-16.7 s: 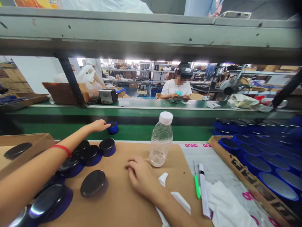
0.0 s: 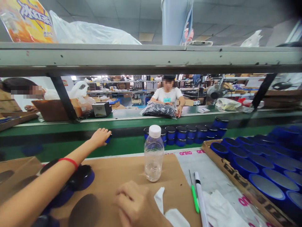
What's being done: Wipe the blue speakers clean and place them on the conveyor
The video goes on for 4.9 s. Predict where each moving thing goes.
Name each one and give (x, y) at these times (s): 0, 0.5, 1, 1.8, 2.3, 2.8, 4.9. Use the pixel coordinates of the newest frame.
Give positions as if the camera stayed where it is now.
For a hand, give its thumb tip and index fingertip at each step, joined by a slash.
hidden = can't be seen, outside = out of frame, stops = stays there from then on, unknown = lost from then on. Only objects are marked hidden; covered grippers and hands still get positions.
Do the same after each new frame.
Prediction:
blue round speaker with black top: (147, 134) (147, 134) (147, 134) (142, 140) (134, 142) (123, 145) (109, 197)
right hand: (125, 205)/(114, 206) (124, 208)/(119, 212) (125, 204)/(115, 207) (113, 200)/(121, 215) (112, 196)/(121, 217) (114, 209)/outside outside/(120, 168)

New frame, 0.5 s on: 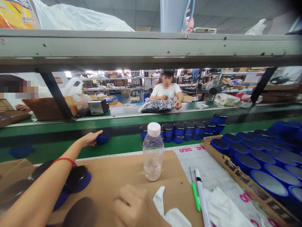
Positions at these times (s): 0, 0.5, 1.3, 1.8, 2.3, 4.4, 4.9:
blue round speaker with black top: (144, 132) (144, 132) (140, 138) (131, 141) (120, 145) (103, 204) (106, 204)
right hand: (122, 213)/(116, 217) (122, 209)/(112, 213) (109, 206)/(119, 220) (108, 201)/(118, 222) (110, 216)/outside outside/(116, 171) outside/(114, 174)

